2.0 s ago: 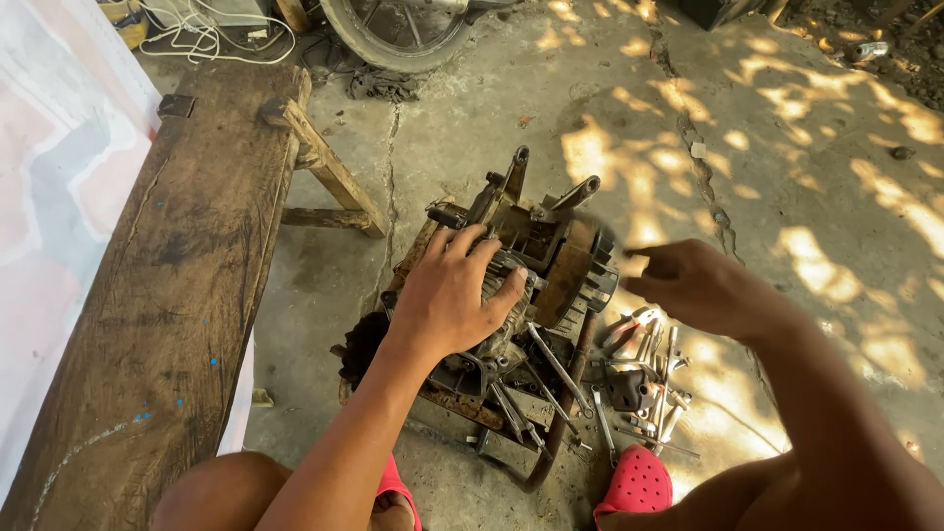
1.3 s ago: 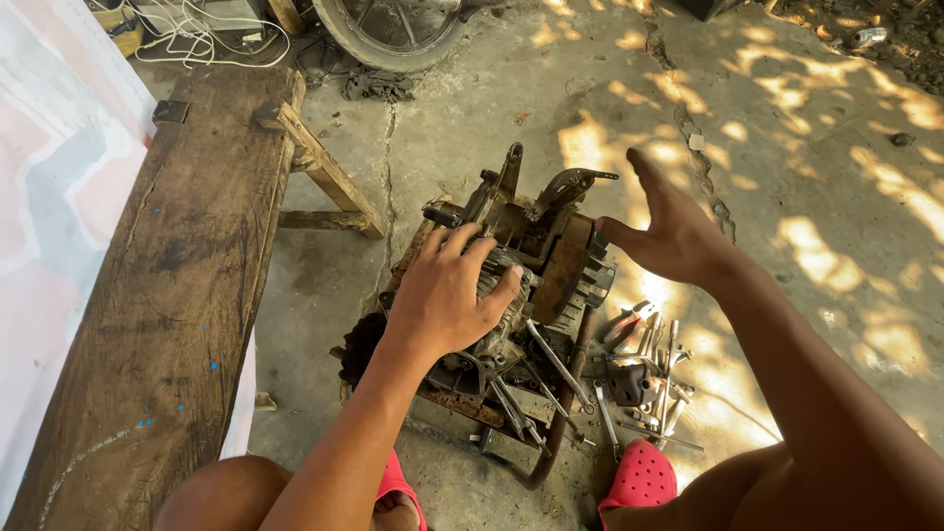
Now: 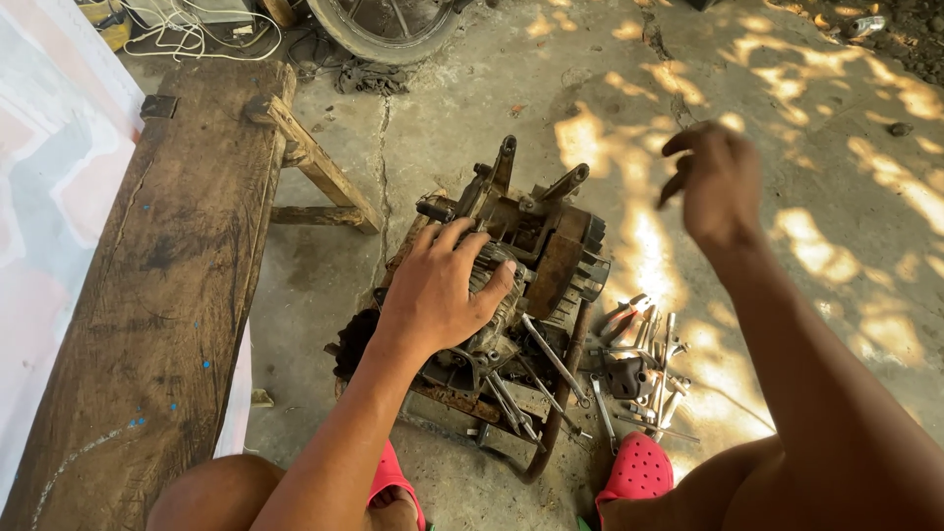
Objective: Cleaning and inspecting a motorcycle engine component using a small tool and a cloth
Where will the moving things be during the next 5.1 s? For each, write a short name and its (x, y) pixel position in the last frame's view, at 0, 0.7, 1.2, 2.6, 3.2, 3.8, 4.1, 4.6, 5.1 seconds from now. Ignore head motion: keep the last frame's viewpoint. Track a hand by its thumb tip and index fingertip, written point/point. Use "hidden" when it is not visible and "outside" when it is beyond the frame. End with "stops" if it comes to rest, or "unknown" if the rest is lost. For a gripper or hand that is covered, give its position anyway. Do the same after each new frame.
curved metal lever arm: (566, 198) (565, 176) stops
right hand: (698, 132)/(657, 146) (664, 134)/(660, 127) (675, 177)/(665, 185) (599, 249)/(590, 277) (597, 276)/(599, 256) (590, 273)/(591, 251) (577, 280)/(586, 251) (592, 265)/(594, 252) (600, 254)/(602, 247)

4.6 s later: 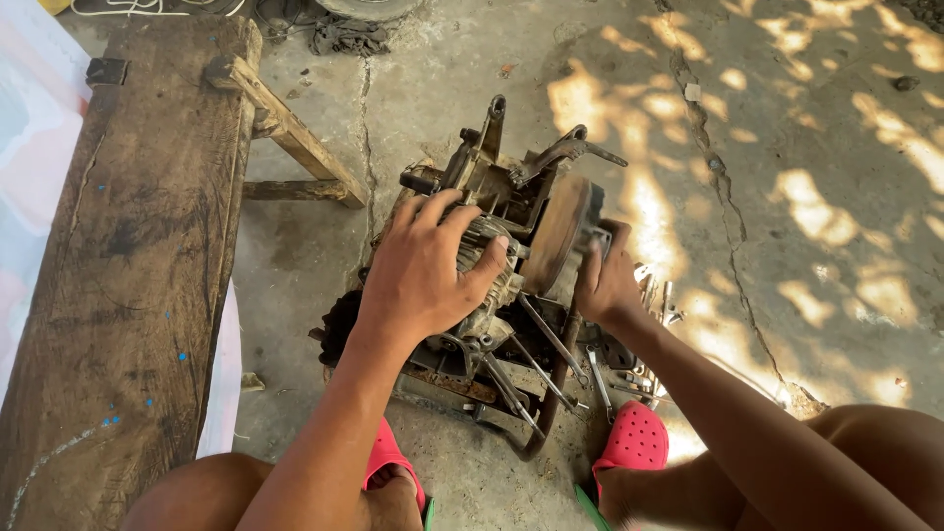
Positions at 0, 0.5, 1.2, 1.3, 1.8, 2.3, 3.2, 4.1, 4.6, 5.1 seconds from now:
curved metal lever arm: (577, 146) (577, 146) (577, 146) (577, 146) (577, 146) (563, 186) (558, 128) stops
right hand: (589, 237)/(590, 221) (598, 225)/(598, 217) (588, 256)/(608, 214) (611, 247)/(625, 193) (602, 220)/(623, 201) (597, 224)/(616, 226) (613, 214)/(590, 267) (596, 213)/(613, 205) (675, 187)/(688, 167) (586, 249)/(595, 221)

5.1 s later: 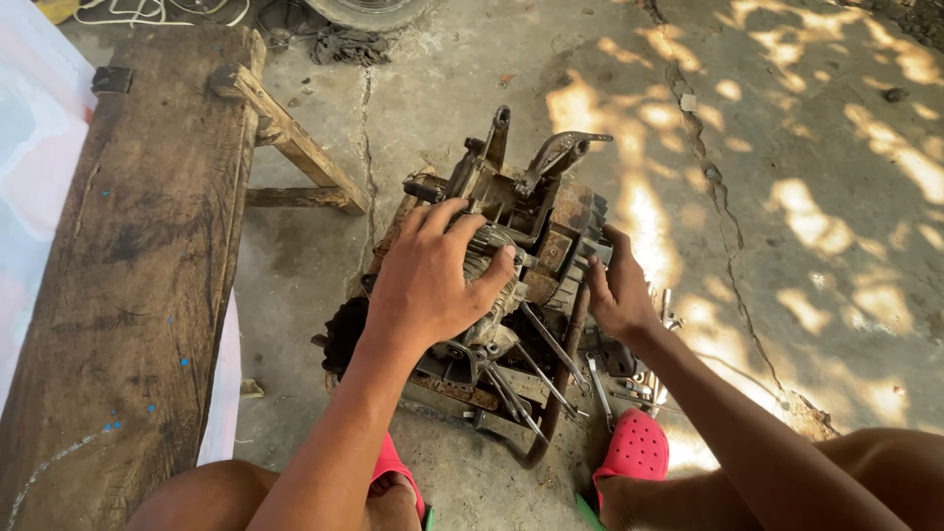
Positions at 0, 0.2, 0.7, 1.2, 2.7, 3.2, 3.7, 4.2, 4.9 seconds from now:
curved metal lever arm: (563, 139) (563, 139) (563, 139) (563, 139) (563, 139) (563, 139) (563, 139) (563, 139) (577, 198)
right hand: (591, 257)/(600, 229) (605, 236)/(594, 229) (601, 220)/(593, 259) (570, 254)/(582, 236) (758, 154)/(777, 132) (582, 252)/(587, 224) (599, 230)/(600, 259) (606, 223)/(593, 260) (574, 271)/(611, 231)

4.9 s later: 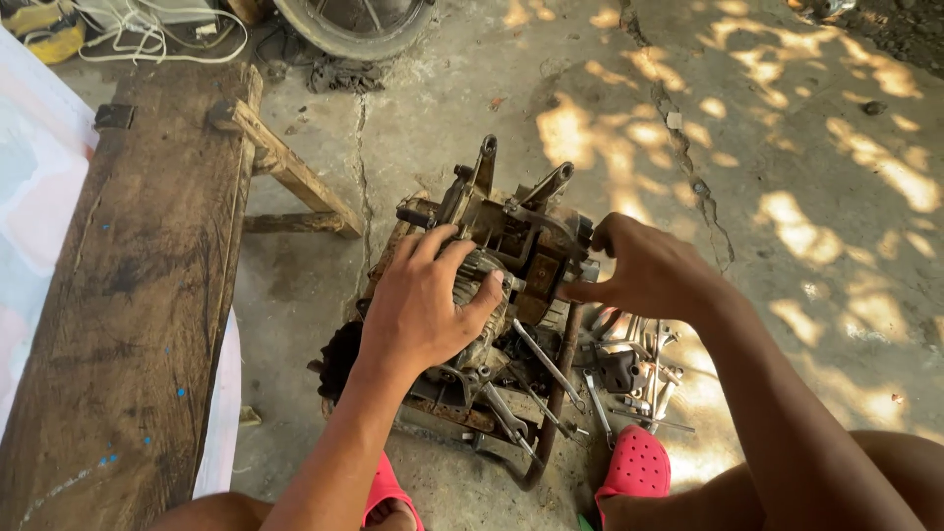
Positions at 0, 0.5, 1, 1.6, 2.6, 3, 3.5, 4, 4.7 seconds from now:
curved metal lever arm: (558, 226) (548, 169) stops
right hand: (564, 292)/(600, 251) (583, 272)/(590, 264) (582, 260)/(577, 254) (607, 217)/(606, 229) (589, 251)/(571, 277) (587, 242)/(582, 278) (590, 242)/(580, 266) (594, 251)/(584, 279) (592, 246)/(586, 280)

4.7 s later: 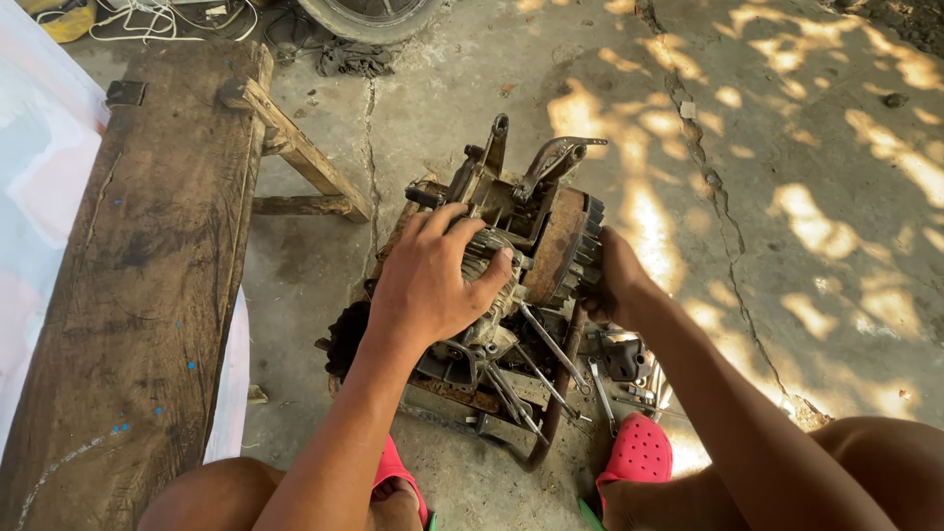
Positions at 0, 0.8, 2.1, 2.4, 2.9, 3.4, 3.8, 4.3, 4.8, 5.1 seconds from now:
right hand: (599, 231)/(592, 265) (601, 233)/(592, 246) (597, 226)/(589, 265) (591, 241)/(585, 244) (575, 293)/(589, 255) (599, 242)/(595, 249) (595, 249)/(589, 242) (601, 228)/(588, 267) (600, 246)/(597, 225) (599, 224)/(591, 264)

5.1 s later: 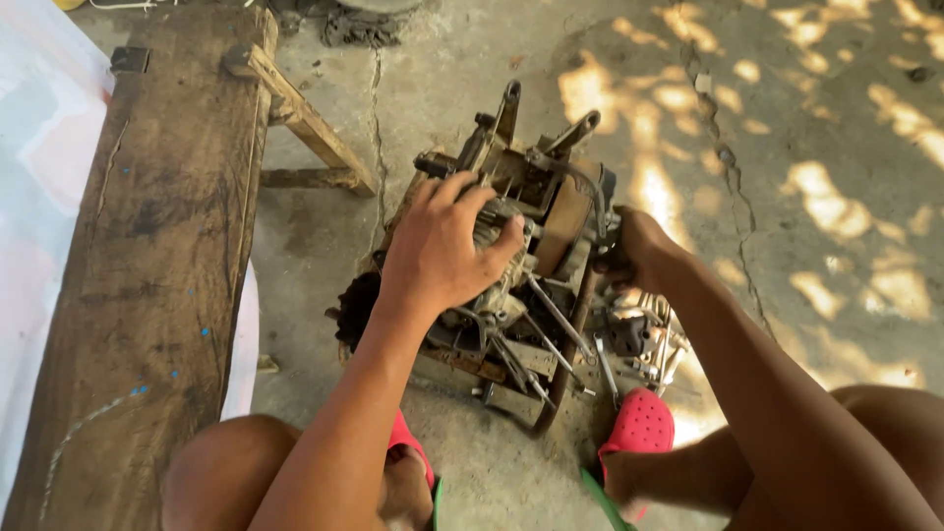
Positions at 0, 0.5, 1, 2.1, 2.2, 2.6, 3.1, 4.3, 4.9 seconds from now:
curved metal lever arm: (586, 178) (588, 178) (601, 164) (589, 164) (584, 181) (589, 155) (594, 149) (594, 149) (580, 182)
right hand: (612, 200)/(601, 240) (596, 231)/(614, 242) (624, 189)/(638, 212) (616, 203)/(608, 231) (589, 229)/(586, 268) (628, 182)/(606, 203) (636, 168)/(620, 196) (638, 169)/(625, 200) (597, 220)/(601, 246)

